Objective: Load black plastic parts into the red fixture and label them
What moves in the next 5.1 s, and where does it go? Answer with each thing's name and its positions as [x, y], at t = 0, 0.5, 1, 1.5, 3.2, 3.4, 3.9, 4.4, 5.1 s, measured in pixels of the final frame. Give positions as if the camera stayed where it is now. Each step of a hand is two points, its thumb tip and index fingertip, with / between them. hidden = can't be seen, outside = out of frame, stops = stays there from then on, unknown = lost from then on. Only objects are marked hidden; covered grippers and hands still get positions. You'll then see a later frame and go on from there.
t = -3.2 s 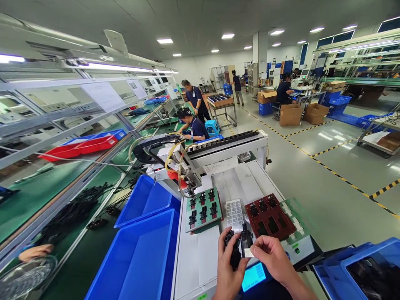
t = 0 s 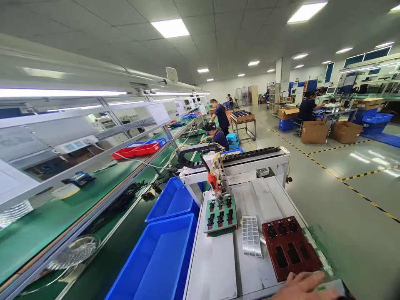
silver label sheet: [251, 236] [252, 237] [257, 245] [261, 251] [264, 246] [264, 247] [256, 226] stops
black plastic part: [272, 231] [272, 231] [272, 231] [272, 231] [272, 231] [272, 231] [272, 231] [264, 237] [263, 247]
small white label: hidden hidden hidden hidden hidden hidden hidden [286, 202] [283, 215]
left hand: outside/[331, 292] [251, 231]/[252, 214] [254, 234]/[256, 225] [259, 239]/[257, 240] [255, 235]/[253, 244] [255, 237]/[252, 249] unknown

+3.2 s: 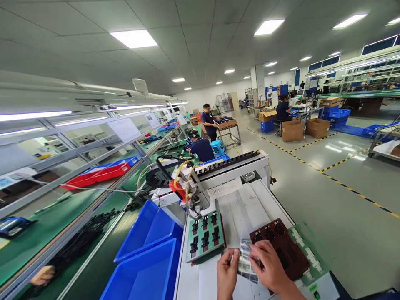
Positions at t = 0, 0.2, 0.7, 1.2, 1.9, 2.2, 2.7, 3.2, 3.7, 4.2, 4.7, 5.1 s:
silver label sheet: [247, 261] [248, 262] [240, 241] stops
black plastic part: [258, 237] [258, 237] [258, 237] [249, 250] [247, 262] [247, 261] [246, 262] [241, 262] [245, 278] [238, 277] stops
black plastic part: [269, 233] [269, 233] hidden hidden hidden hidden hidden [268, 235] [256, 250] [251, 267] [248, 264] [248, 263]
small white label: hidden hidden hidden [267, 206] [263, 223] [262, 223] [266, 218] [269, 213] [271, 208] [263, 229] [256, 235] [257, 235]
right hand: [253, 257]/[250, 242] [252, 253]/[257, 230] [261, 240]/[262, 222] [253, 230]/[267, 209] [255, 263]/[263, 229] [255, 264]/[263, 229] [254, 271]/[260, 244] [266, 239]/[271, 221] [259, 230]/[272, 211] [260, 254]/[264, 234] [252, 263]/[258, 239] [253, 265]/[259, 240]

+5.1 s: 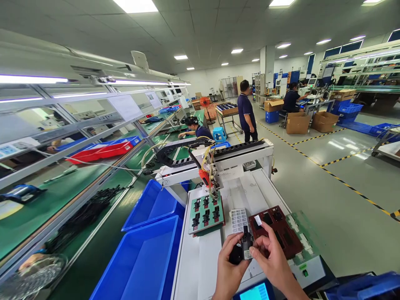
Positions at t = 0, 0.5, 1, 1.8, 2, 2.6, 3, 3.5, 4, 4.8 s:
black plastic part: [236, 254] [237, 260] [231, 276] [257, 279] [257, 285] [238, 257] [238, 257] [240, 260] [266, 267] [264, 270]
black plastic part: [247, 243] [249, 247] [240, 255] [262, 263] [263, 267] [234, 242] [233, 242] [237, 242] [267, 248] [260, 247]
black plastic part: [277, 215] [277, 215] [277, 215] [257, 249] [255, 261] [250, 248] [250, 246] [253, 252] [286, 267] [284, 267]
small white label: [258, 220] [271, 210] [280, 204] [266, 206] [259, 217] [252, 260] [251, 259] [253, 263] [279, 273] [279, 275]
left hand: [247, 257]/[244, 235] [245, 256]/[247, 241] [223, 269]/[233, 243] [254, 263]/[259, 247] [258, 278]/[258, 246] [251, 258]/[244, 239] [250, 256]/[244, 238] [255, 263]/[248, 241] [278, 273]/[275, 251] [280, 268]/[273, 247]
right hand: [253, 246]/[259, 224] [247, 258]/[256, 224] [280, 212]/[281, 203] [262, 227]/[267, 209] [262, 237]/[260, 221] [255, 255]/[258, 266] [255, 254]/[257, 264] [258, 258]/[254, 244] [312, 276]/[284, 252] [298, 285]/[293, 284]

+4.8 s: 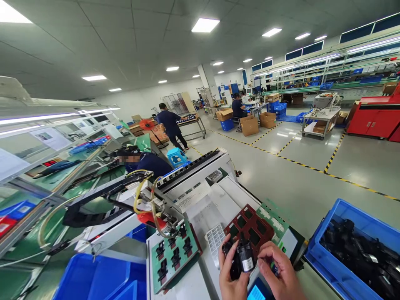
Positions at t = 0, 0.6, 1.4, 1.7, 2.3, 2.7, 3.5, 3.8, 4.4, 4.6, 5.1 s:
black plastic part: [234, 268] [230, 275] [230, 278] [230, 277] [231, 277] [228, 277] [230, 272] [229, 273] [231, 273] [231, 275] [238, 278]
black plastic part: [227, 250] [222, 257] [220, 259] [220, 258] [222, 257] [218, 260] [223, 254] [223, 254] [223, 254] [224, 256] [232, 258]
black plastic part: [246, 254] [242, 260] [241, 261] [242, 261] [243, 262] [239, 261] [243, 257] [243, 260] [243, 258] [243, 261] [252, 263]
small white label: [248, 264] [246, 273] [244, 275] [245, 274] [247, 274] [243, 271] [244, 267] [243, 269] [243, 269] [243, 271] [253, 275]
left hand: [247, 257]/[239, 243] [242, 262]/[234, 251] [240, 263]/[232, 252] [240, 262]/[232, 251] [238, 266]/[233, 252] [235, 265]/[228, 253] [243, 268]/[234, 249] [245, 267]/[234, 249] [244, 266]/[235, 250] [244, 266]/[236, 250] [248, 270]/[245, 253]
right hand: [260, 261]/[258, 263] [253, 271]/[248, 269] [253, 270]/[249, 259] [251, 270]/[250, 270] [256, 260]/[254, 270] [250, 269]/[243, 265] [245, 257]/[252, 265] [243, 259]/[252, 267] [244, 262]/[251, 272] [245, 267]/[252, 276] [249, 279]/[246, 253]

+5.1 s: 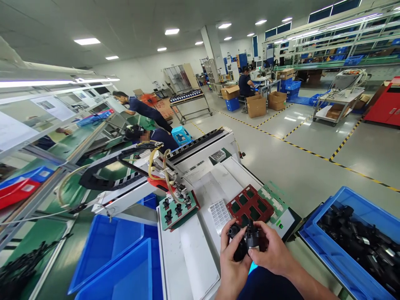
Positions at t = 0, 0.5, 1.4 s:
black plastic part: [239, 250] [244, 247] [247, 243]
black plastic part: [234, 232] [241, 230] [242, 226]
left hand: [249, 244]/[247, 230] [260, 249]/[254, 231] [255, 239]/[251, 225]
right hand: [250, 253]/[247, 230] [257, 243]/[251, 236] [259, 237]/[258, 246]

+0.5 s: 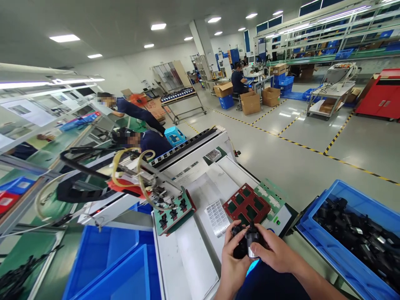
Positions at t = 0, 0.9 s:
left hand: [256, 250]/[250, 232] [251, 240]/[246, 226]
right hand: [252, 244]/[247, 237] [254, 239]/[253, 247]

